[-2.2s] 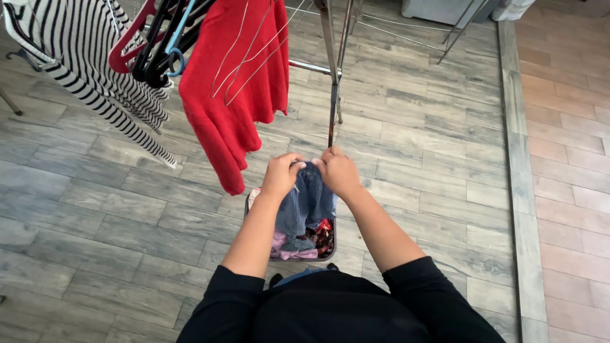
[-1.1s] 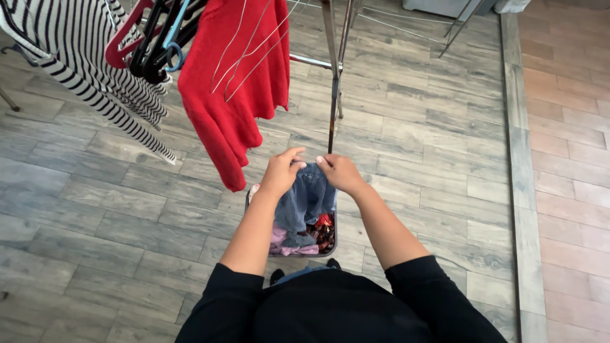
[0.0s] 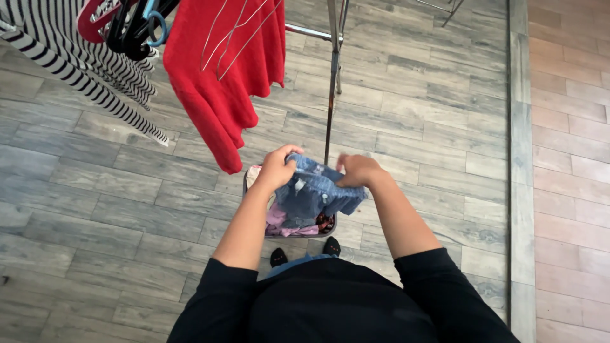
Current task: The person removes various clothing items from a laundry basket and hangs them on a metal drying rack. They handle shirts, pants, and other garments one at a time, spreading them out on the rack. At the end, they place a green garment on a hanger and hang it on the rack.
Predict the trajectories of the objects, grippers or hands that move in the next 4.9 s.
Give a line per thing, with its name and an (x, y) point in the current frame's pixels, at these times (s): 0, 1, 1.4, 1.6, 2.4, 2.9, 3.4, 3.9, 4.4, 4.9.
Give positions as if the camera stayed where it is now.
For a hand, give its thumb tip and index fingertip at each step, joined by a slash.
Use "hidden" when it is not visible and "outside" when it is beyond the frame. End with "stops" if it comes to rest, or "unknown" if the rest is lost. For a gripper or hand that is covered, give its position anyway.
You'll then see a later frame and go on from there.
blue denim shorts: (316, 191) (312, 179) (316, 127) (319, 137) (312, 142) (319, 141) (330, 154) (380, 128) (404, 104) (379, 42)
left hand: (293, 161)/(304, 150) (272, 167)/(269, 168) (275, 113)/(272, 94) (280, 125)/(280, 104) (280, 116)/(276, 102) (286, 132)/(280, 114) (321, 118)/(321, 103) (392, 92)/(372, 70) (391, 58)/(365, 52) (380, 34)/(374, 33)
right hand: (335, 187)/(339, 171) (353, 167)/(352, 168) (350, 127)/(346, 103) (360, 129)/(351, 118) (352, 127)/(354, 112) (356, 141)/(358, 123) (364, 128)/(368, 114) (405, 99)/(405, 70) (411, 63)/(411, 49) (400, 17)/outside

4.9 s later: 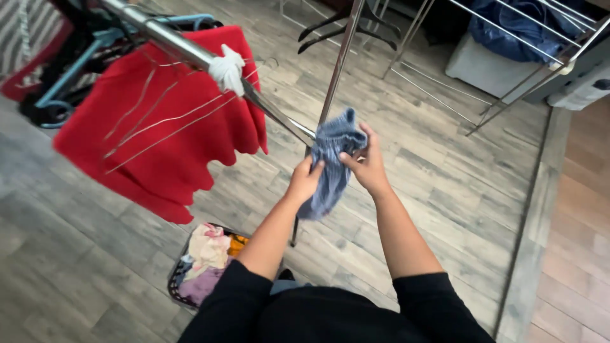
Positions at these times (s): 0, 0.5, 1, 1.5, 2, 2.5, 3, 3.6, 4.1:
blue denim shorts: (331, 162) (319, 115) (313, 146) (326, 144) stops
cream and pink garment: (209, 250) (209, 250) (209, 250) (209, 250) (209, 250) (208, 233) (210, 225) (219, 254) (240, 249)
left hand: (324, 159)/(323, 154) (317, 104)/(301, 88) (313, 150)/(309, 140) (254, 230)/(242, 227) (228, 266)/(222, 262) (223, 266)/(217, 262) (211, 238)/(203, 229) (223, 243)/(184, 240) (204, 290)/(171, 280)
right hand: (341, 153)/(363, 122) (328, 90)/(334, 84) (307, 137)/(306, 137) (268, 217)/(264, 216) (235, 256)/(232, 249) (220, 247)/(221, 242) (185, 213)/(169, 208) (180, 226)/(189, 221) (258, 203)/(249, 194)

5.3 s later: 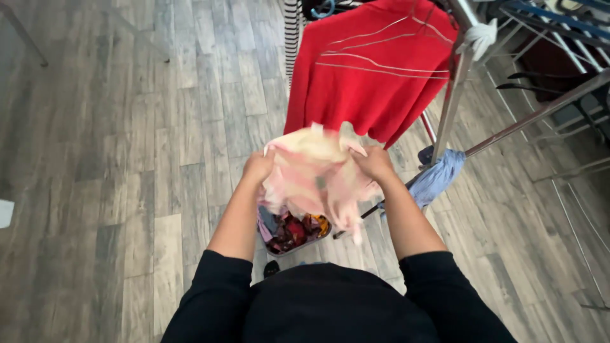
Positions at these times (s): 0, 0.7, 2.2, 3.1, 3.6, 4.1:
cream and pink garment: (316, 176) (379, 187) (483, 154) (455, 171) stops
dark red floral garment: (292, 232) (292, 232) (292, 232) (292, 232) (298, 219) (310, 198)
left hand: (273, 146)/(270, 159) (329, 182)/(330, 174) (483, 145)/(494, 118) (312, 199)/(307, 197) (288, 229)/(287, 227) (305, 202)/(295, 194)
right hand: (348, 150)/(354, 153) (387, 168)/(391, 162) (506, 132)/(538, 109) (335, 197)/(335, 196) (293, 234)/(299, 220) (317, 190)/(319, 188)

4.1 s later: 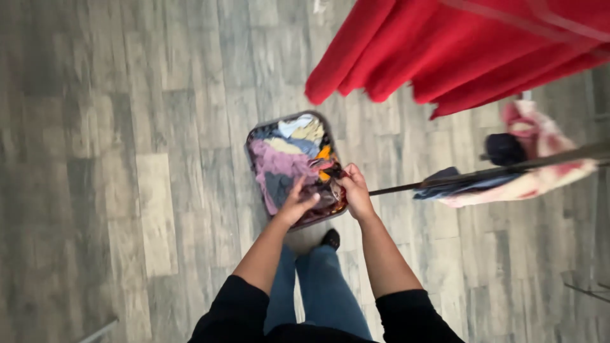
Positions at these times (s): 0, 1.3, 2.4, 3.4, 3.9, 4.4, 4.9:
dark red floral garment: (327, 188) (399, 152) (356, 151) (446, 228) (422, 230) (443, 223) (430, 246)
left hand: (320, 192)/(305, 173) (417, 239)/(402, 200) (315, 199)/(309, 193) (499, 275)/(535, 218) (500, 260)/(520, 257) (527, 250)/(550, 242) (521, 243)/(537, 234)
right hand: (338, 178)/(341, 177) (424, 261)/(498, 174) (390, 233)/(390, 229) (492, 263)/(497, 240) (451, 265)/(445, 242) (471, 288)/(462, 259) (472, 278)/(466, 250)

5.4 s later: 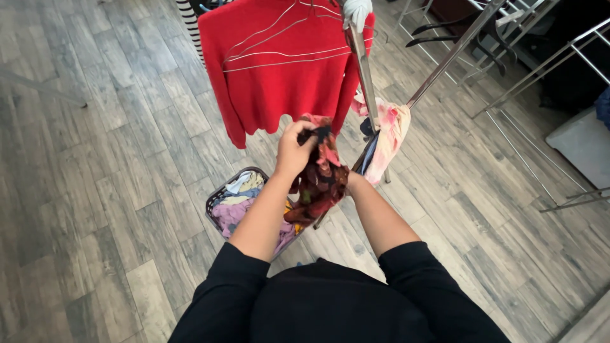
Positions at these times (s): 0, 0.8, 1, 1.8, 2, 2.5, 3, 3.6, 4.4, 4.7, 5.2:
dark red floral garment: (319, 176) (297, 181) (297, 175) (399, 136) (395, 103) (395, 122) stops
light pink pants: (234, 214) (234, 214) (234, 214) (234, 214) (234, 214) (234, 214) (234, 214) (248, 215) (240, 184) (261, 135) (292, 159)
dark gray garment: hidden hidden hidden (245, 218) (245, 218) (245, 218) (242, 218) (256, 232) (259, 223) stops
left hand: (316, 137)/(314, 127) (263, 145)/(275, 147) (276, 147)/(282, 150) (401, 110)/(391, 86) (396, 111)/(388, 95) (301, 184)/(297, 185) (255, 231)/(250, 226) (270, 236)/(270, 236) (243, 168)/(219, 164) (260, 167)/(259, 130) (259, 140)/(263, 116)
right hand: (315, 170)/(316, 163) (325, 151)/(333, 149) (347, 163)/(353, 155) (399, 100)/(409, 95) (397, 83)/(421, 69) (318, 181)/(316, 180) (275, 220)/(271, 219) (260, 208)/(259, 204) (283, 189)/(285, 183) (278, 154)/(315, 86) (329, 152)/(338, 140)

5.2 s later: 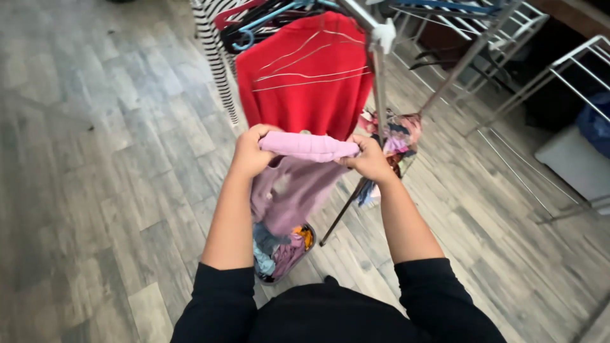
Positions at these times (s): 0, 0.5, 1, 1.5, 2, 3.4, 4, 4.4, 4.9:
light pink pants: (300, 171) (368, 190) (414, 121) (394, 148) stops
orange shirt with green trim: (303, 235) (303, 235) (303, 235) (303, 235) (303, 235) (281, 207) (285, 162) (300, 157) (356, 164)
left hand: (277, 152)/(281, 131) (339, 151)/(339, 136) (424, 82)/(404, 65) (375, 151)/(371, 141) (260, 218)/(256, 218) (272, 238)/(267, 238) (262, 159)/(257, 154) (256, 141)/(255, 136) (359, 125)/(362, 128)
right hand: (336, 162)/(344, 152) (419, 154)/(425, 143) (457, 85)/(467, 80) (378, 152)/(377, 152) (300, 217)/(298, 218) (299, 209)/(300, 206) (298, 160)/(291, 139) (334, 143)/(340, 130) (358, 149)/(364, 130)

